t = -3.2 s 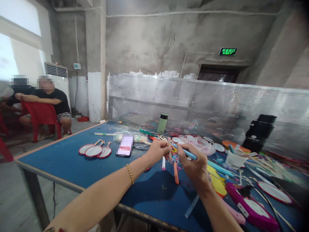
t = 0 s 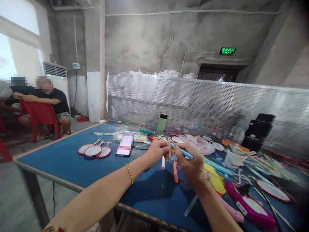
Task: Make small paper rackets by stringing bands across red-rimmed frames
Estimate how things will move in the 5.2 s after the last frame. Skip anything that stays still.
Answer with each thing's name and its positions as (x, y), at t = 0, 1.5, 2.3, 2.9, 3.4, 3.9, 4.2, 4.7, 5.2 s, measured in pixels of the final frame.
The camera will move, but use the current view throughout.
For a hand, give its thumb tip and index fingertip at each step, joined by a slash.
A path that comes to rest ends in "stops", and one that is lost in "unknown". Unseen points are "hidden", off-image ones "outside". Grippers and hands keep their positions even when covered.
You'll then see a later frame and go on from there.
light blue marker: (183, 151) (185, 152) (187, 152) (183, 148) (183, 156) (182, 164) (182, 170) stops
wooden craft stick: (169, 150) (169, 150) (169, 150) (169, 170) stops
dark-framed eyeglasses: (141, 146) (141, 146) (141, 146) (141, 146) (143, 147) (145, 147) (146, 145) (155, 156) (161, 173)
left hand: (173, 149)/(170, 154) (172, 148)/(170, 153) (171, 149)/(171, 153) (171, 170)/(168, 174) (156, 148)/(155, 152) (141, 146)/(142, 145) (144, 140)/(145, 142) (159, 154)/(161, 157) (152, 163)/(153, 165)
right hand: (177, 147)/(174, 148) (178, 147)/(175, 148) (179, 146)/(176, 147) (176, 147)/(176, 140) (178, 156)/(177, 158) (179, 167)/(178, 173) (178, 156)/(179, 160) (169, 154)/(162, 148) (177, 151)/(171, 146)

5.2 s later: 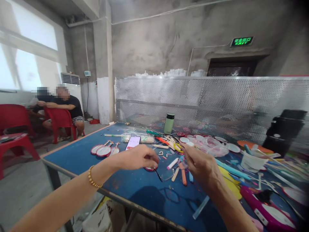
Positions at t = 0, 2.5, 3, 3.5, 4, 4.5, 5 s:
light blue marker: (190, 174) (190, 174) (190, 174) (197, 159) (205, 140) (211, 134) (195, 145)
wooden craft stick: (175, 174) (175, 174) (175, 174) (170, 180) (179, 172) (172, 141) (175, 147)

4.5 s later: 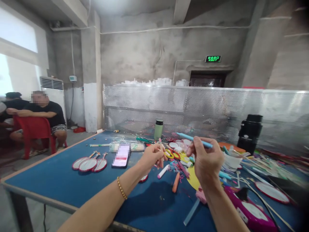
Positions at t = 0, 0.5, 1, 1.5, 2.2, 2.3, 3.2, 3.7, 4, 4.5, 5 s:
light blue marker: (195, 140) (184, 152) (182, 158) stops
wooden craft stick: (161, 148) (166, 154) stops
left hand: (166, 155)/(166, 152) (170, 158)/(170, 159) (170, 158)/(169, 159) (171, 158)/(170, 163) (171, 159)/(170, 160) (171, 159)/(170, 159) (170, 161)/(169, 160) stops
right hand: (196, 137)/(199, 140) (181, 149)/(179, 144) (176, 155)/(173, 153) stops

